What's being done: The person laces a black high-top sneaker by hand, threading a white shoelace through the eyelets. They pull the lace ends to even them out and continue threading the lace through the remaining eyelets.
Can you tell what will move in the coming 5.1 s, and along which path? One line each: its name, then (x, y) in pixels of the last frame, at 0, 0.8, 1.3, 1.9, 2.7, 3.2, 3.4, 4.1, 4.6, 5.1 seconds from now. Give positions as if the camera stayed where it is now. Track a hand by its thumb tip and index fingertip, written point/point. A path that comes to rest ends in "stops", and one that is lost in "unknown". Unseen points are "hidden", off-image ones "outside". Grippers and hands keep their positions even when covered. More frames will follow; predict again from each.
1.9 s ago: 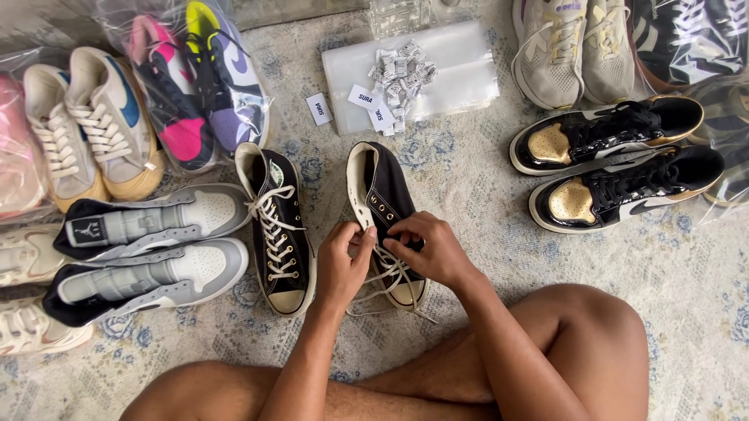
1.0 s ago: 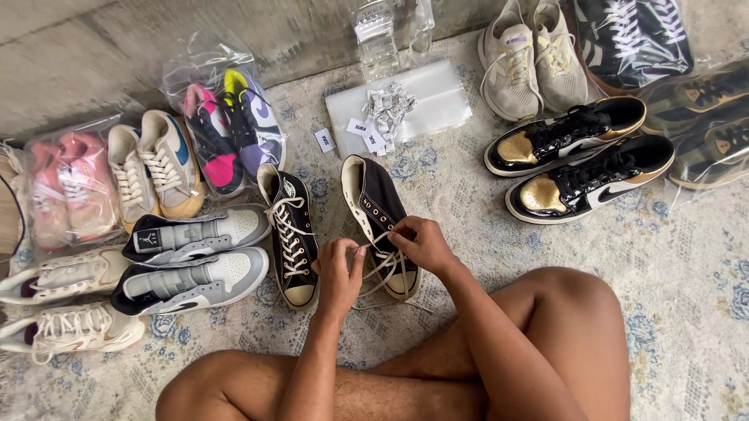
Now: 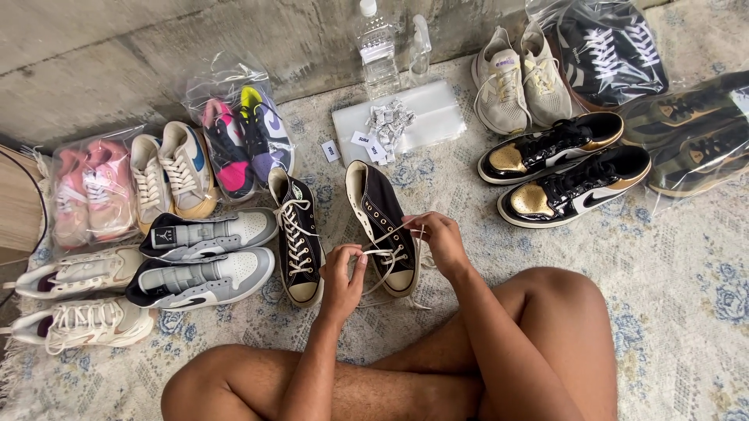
left hand: (364, 255)/(364, 257) (363, 253)/(363, 251) (363, 250)/(364, 247) (362, 249)/(363, 235) (388, 261)/(370, 225) (390, 265)/(372, 236) (396, 280)/(376, 269) (386, 274)/(378, 274) stops
right hand: (418, 219)/(412, 224) (398, 253)/(397, 246) (398, 253)/(399, 249) (418, 246)/(425, 248) (455, 248)/(462, 255) (450, 243)/(456, 247) (441, 242)/(447, 235) (405, 263)/(396, 258) (405, 268)/(405, 262) (408, 268)/(406, 263)

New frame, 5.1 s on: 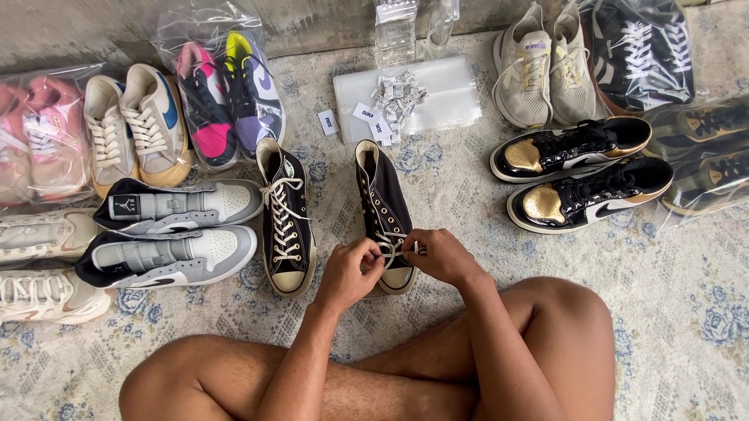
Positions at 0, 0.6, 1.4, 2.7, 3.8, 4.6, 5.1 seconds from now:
left hand: (380, 259)/(377, 256) (379, 257)/(376, 252) (384, 272)/(377, 274) (381, 272)/(382, 274) (365, 258)/(369, 259) (378, 267)/(382, 271) (392, 291)/(393, 297)
right hand: (410, 259)/(408, 253) (409, 255)/(409, 248) (417, 249)/(424, 242) (437, 259)/(439, 259) (457, 252)/(455, 254) (450, 243)/(451, 255) (417, 216)/(421, 247)

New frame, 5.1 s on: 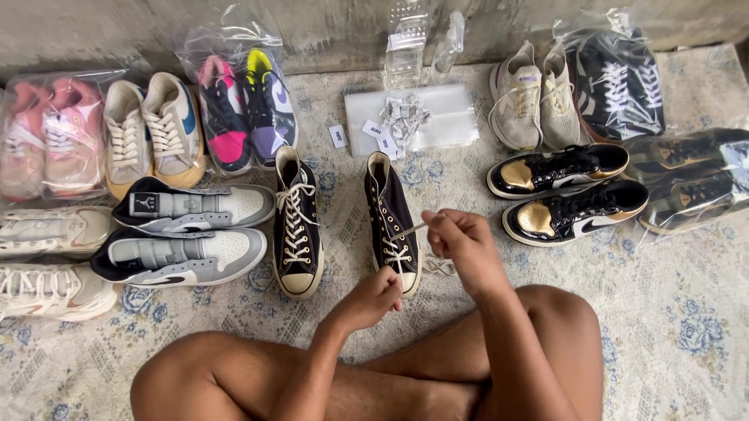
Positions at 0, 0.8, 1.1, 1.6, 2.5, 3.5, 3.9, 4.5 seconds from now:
white shoelace: (400, 249) (370, 269) (384, 267) (386, 262) (392, 246) (394, 251) stops
left hand: (400, 291)/(400, 297) (404, 335)/(402, 326) (379, 289)/(380, 286) (377, 261)/(368, 261) (372, 274)/(370, 279) (372, 277)/(373, 282) (373, 271)/(373, 273) (372, 271)/(374, 273)
right hand: (430, 216)/(434, 243) (364, 268)/(375, 258) (386, 286)/(408, 278) (400, 272)/(405, 272) (423, 228)/(422, 237) (421, 224)/(419, 222) (416, 249)/(414, 233) (414, 245)/(413, 245)

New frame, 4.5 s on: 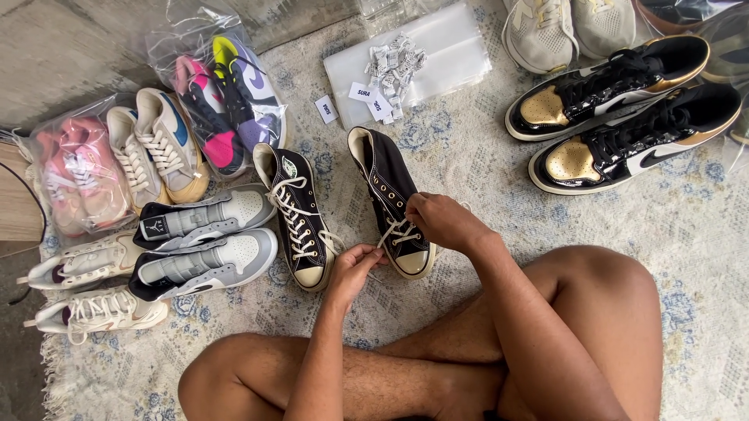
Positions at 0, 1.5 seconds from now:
left hand: (379, 252)/(383, 253) (368, 260)/(375, 268)
right hand: (415, 222)/(417, 220) (403, 229)/(404, 228)

